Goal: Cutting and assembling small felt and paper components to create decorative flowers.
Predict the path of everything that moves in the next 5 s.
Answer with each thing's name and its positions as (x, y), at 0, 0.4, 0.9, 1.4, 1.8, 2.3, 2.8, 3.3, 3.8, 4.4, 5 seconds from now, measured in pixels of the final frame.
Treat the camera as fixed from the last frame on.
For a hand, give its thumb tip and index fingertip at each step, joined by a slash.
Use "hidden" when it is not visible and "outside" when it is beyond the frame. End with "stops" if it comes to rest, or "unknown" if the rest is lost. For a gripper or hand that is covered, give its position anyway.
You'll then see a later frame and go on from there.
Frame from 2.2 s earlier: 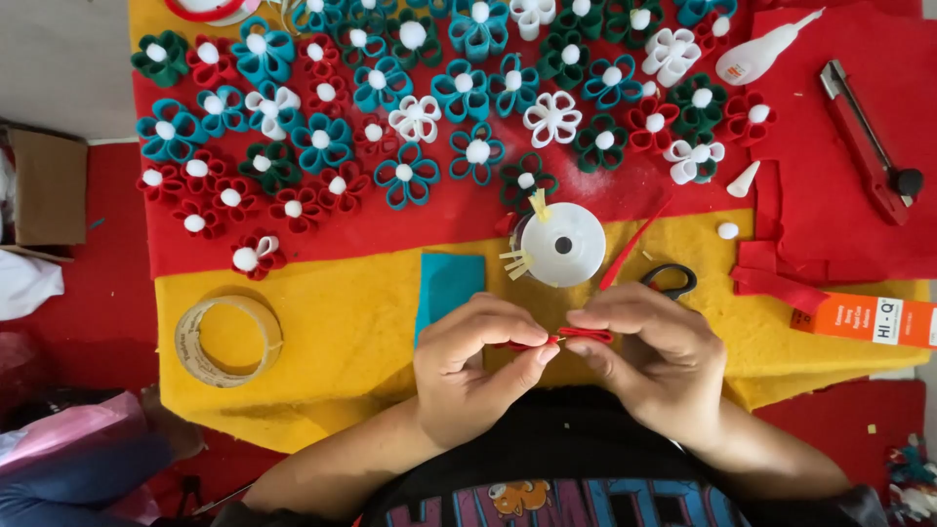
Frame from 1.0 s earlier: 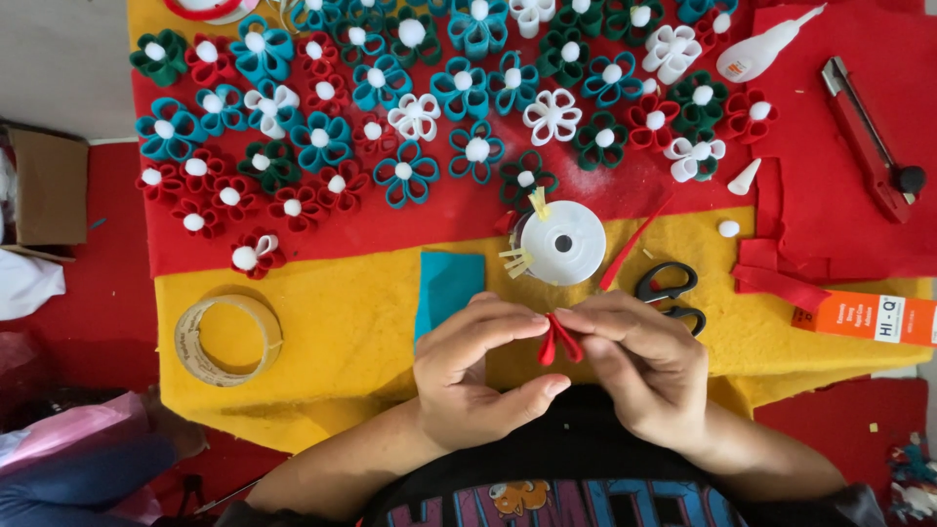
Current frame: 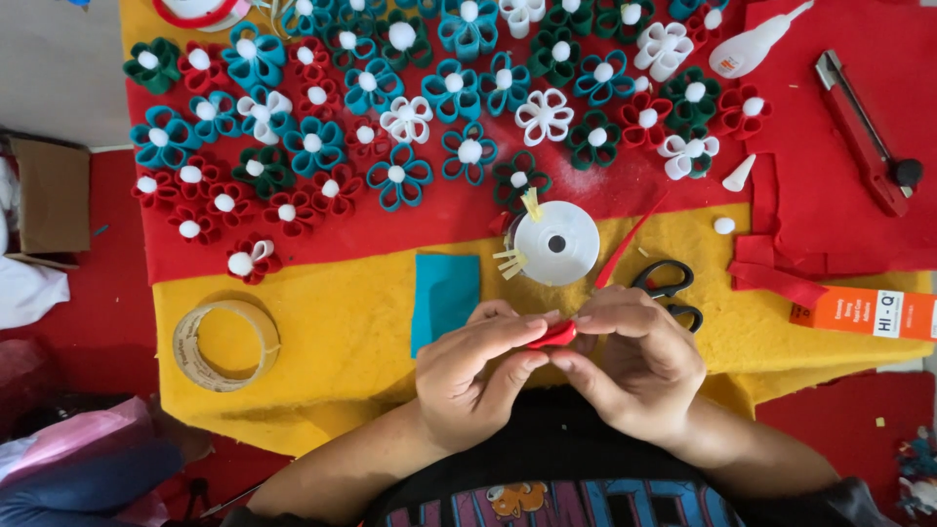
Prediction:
folded red felt petal: (552, 337) (552, 343) (553, 346) (556, 352) (556, 353) (558, 358) (558, 358) (559, 355) (563, 344) (566, 346) (568, 352)
left hand: (545, 357)/(542, 327) (546, 359)/(542, 345) (547, 359)/(533, 335) (549, 363)/(530, 339) (551, 363)/(534, 336) (553, 372)/(540, 353) (549, 369)/(541, 355) (565, 383)/(543, 354) (547, 352)/(542, 346) (555, 354)/(546, 344) (557, 357)/(551, 355)
right hand: (553, 355)/(581, 326) (576, 355)/(573, 341) (570, 357)/(576, 331) (570, 370)/(569, 334) (570, 369)/(568, 338) (570, 373)/(564, 339) (572, 383)/(567, 335) (577, 363)/(570, 341) (568, 375)/(571, 311) (582, 353)/(575, 335) (588, 357)/(576, 342)

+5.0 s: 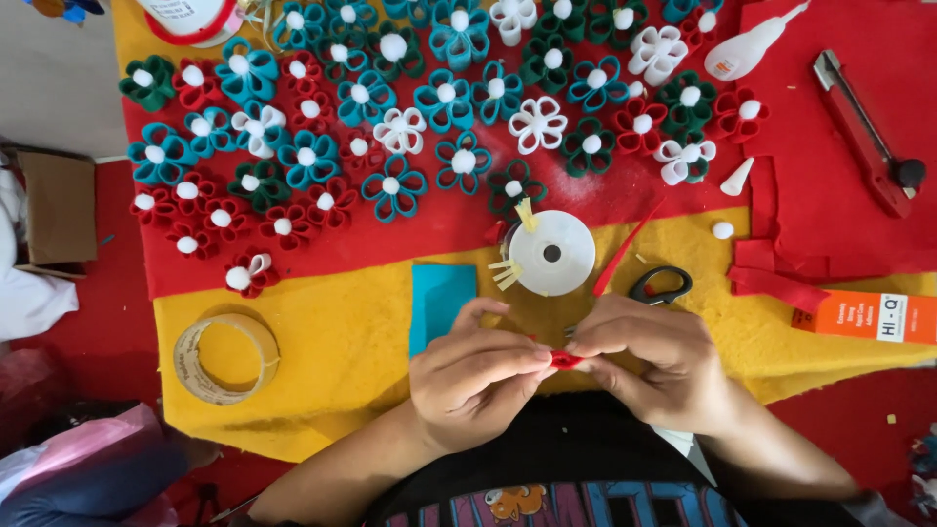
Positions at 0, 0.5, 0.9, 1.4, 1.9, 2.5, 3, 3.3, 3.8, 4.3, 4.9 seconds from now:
folded red felt petal: (562, 359) (570, 284) (557, 250) (560, 257) (556, 255) (557, 246) (559, 244) (559, 240) (561, 238) (560, 240) (558, 254)
left hand: (551, 364)/(545, 362) (577, 329)/(557, 285) (561, 309)/(551, 256) (551, 318)/(532, 267) (556, 305)/(535, 265) (555, 303)/(525, 273) (558, 302)/(529, 278) stops
right hand: (583, 363)/(571, 349) (591, 285)/(580, 266) (566, 257)/(563, 242) (575, 264)/(575, 249) (570, 261)/(578, 258) (578, 252)/(575, 249) (572, 252)/(575, 243) (568, 255)/(573, 237) (571, 255)/(575, 240) (572, 257)/(576, 245) (572, 268)/(581, 262)

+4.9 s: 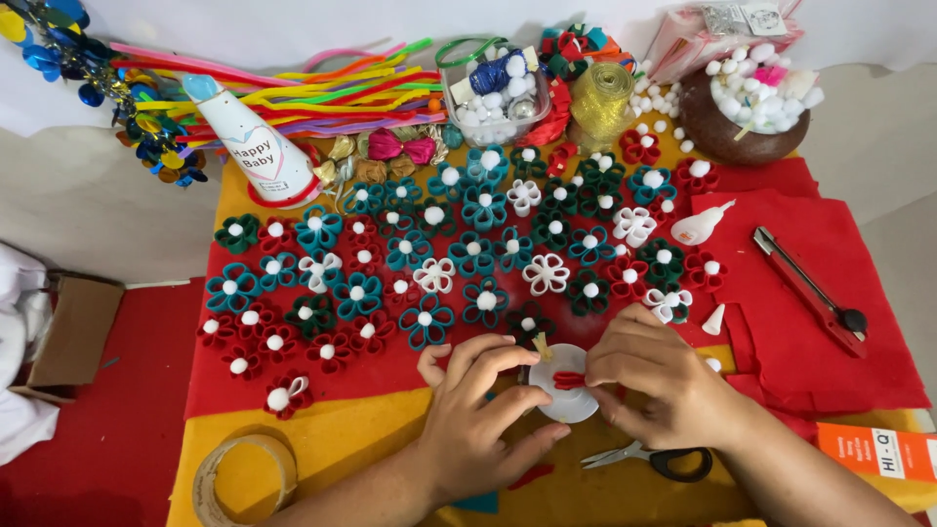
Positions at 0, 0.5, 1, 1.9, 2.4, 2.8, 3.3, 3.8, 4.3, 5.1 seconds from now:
short red felt strip: (531, 474) (531, 474) (531, 474) (531, 474) (531, 474) (531, 474) (527, 483) (567, 447) (649, 399) (559, 423)
left hand: (569, 425)/(544, 406) (568, 422)/(543, 406) (571, 427)/(543, 406) (563, 414)/(546, 385) (559, 404)/(548, 374) (517, 382)/(515, 367) (503, 411)/(503, 379) (550, 445)/(554, 424) (505, 403)/(513, 405) (558, 430)/(551, 402)
right hand: (581, 392)/(588, 387) (583, 390)/(587, 390) (583, 390)/(588, 390) (598, 368)/(584, 374) (585, 415)/(570, 382) (592, 415)/(594, 398) (554, 495)/(548, 496) (601, 453)/(583, 452) (664, 408)/(670, 393) (592, 443)/(584, 430)

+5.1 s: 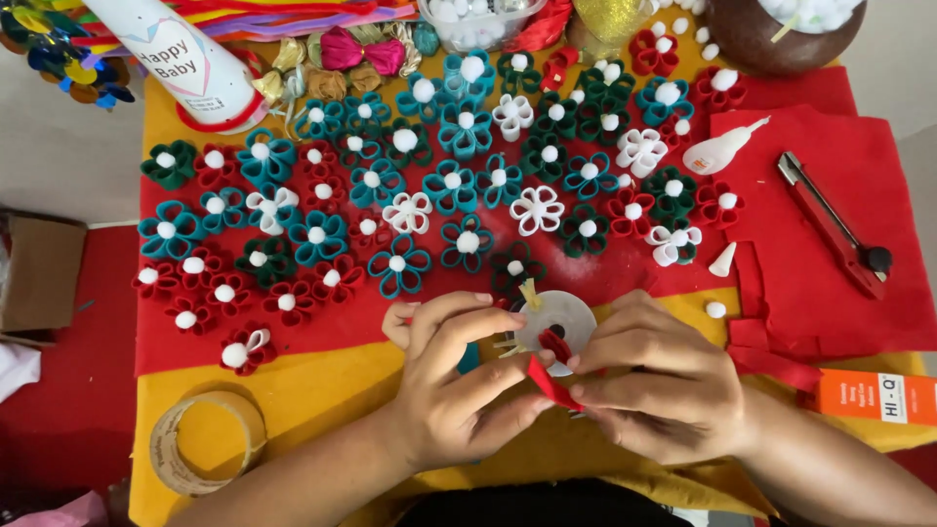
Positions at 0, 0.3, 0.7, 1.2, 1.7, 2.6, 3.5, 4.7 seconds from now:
short red felt strip: (550, 385) (550, 397) (550, 421) (550, 422) (575, 328) (584, 411) stops
long thin red felt scrap: (625, 313) (625, 313) (625, 313) (625, 313) (625, 313) (607, 357) (616, 295) (616, 295)
left hand: (550, 396)/(542, 363) (569, 448)/(527, 384) (558, 428)/(523, 419) (556, 421)/(519, 424) (546, 392)/(508, 395) (533, 390)/(513, 385) (445, 401)/(446, 342) (547, 461)/(575, 423)
right hand: (587, 408)/(579, 395) (582, 427)/(569, 406) (573, 432)/(564, 423) (570, 430)/(564, 415) (588, 339)/(595, 336) (620, 343)/(620, 344) unknown

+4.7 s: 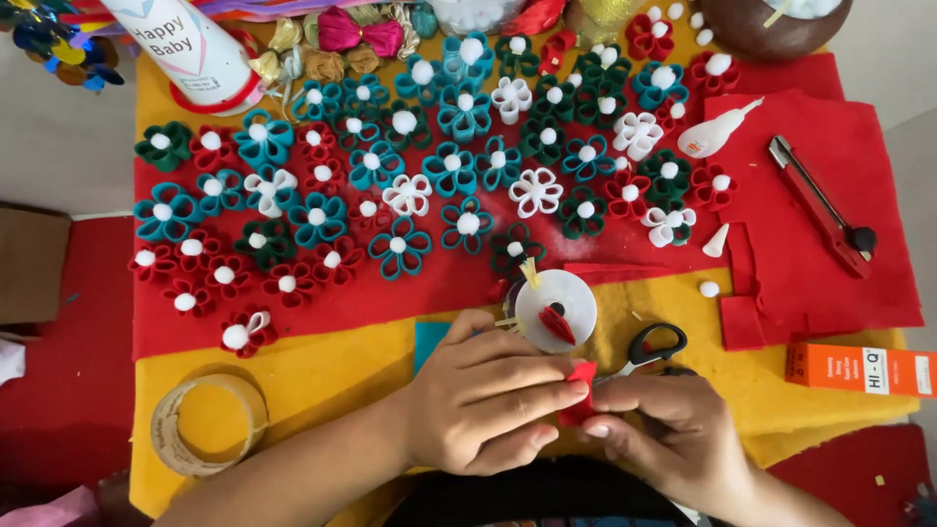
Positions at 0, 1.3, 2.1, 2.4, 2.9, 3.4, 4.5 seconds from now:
wide red felt strip: (578, 392) (551, 338) (547, 335) (545, 336) (546, 334) (556, 343) (560, 350)
black-handled scissors: (641, 359) (704, 452) (591, 435) stops
left hand: (556, 427)/(582, 389) (554, 384)/(551, 335) (560, 385)/(548, 332) (559, 379)/(548, 328) (555, 372)/(552, 335) (567, 390)/(560, 341) (572, 399)/(561, 332)
right hand: (600, 429)/(593, 412) (669, 489)/(681, 438) (593, 490)/(581, 439) (585, 481)/(599, 443) (593, 489)/(582, 445) (592, 490)/(576, 438) (593, 485)/(584, 442)

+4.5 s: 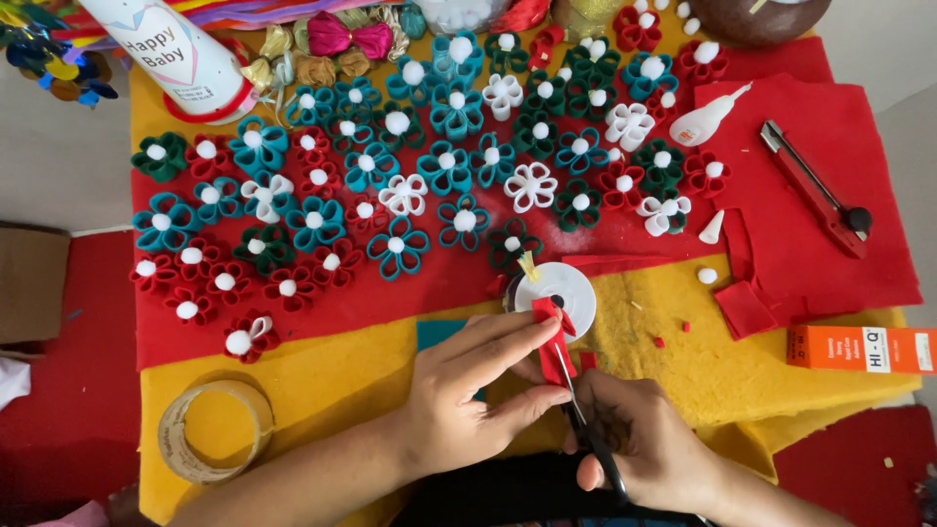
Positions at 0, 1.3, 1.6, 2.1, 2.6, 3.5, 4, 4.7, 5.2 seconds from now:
wide red felt strip: (552, 343) (556, 349) (557, 352) (564, 361) (553, 378) (553, 386) (560, 393) (558, 393) (547, 388)
black-handled scissors: (583, 420) (583, 418) (585, 418) (587, 418) (582, 436) (580, 433) (584, 439) (580, 428) (582, 426)
left hand: (566, 390)/(551, 324) (573, 398)/(554, 324) (576, 403)/(555, 325) (566, 404)/(533, 322) (550, 377)/(536, 385) (546, 371)/(522, 375) (552, 379)/(540, 383) (551, 377)/(536, 380) (542, 375)/(527, 377)
right hand: (589, 474)/(581, 433) (584, 467)/(589, 433) (586, 469)/(585, 433) (585, 471)/(589, 433) (587, 488)/(583, 442) (578, 489)/(585, 442) (586, 491)/(580, 440) (576, 481)/(593, 437) (564, 480)/(597, 439)

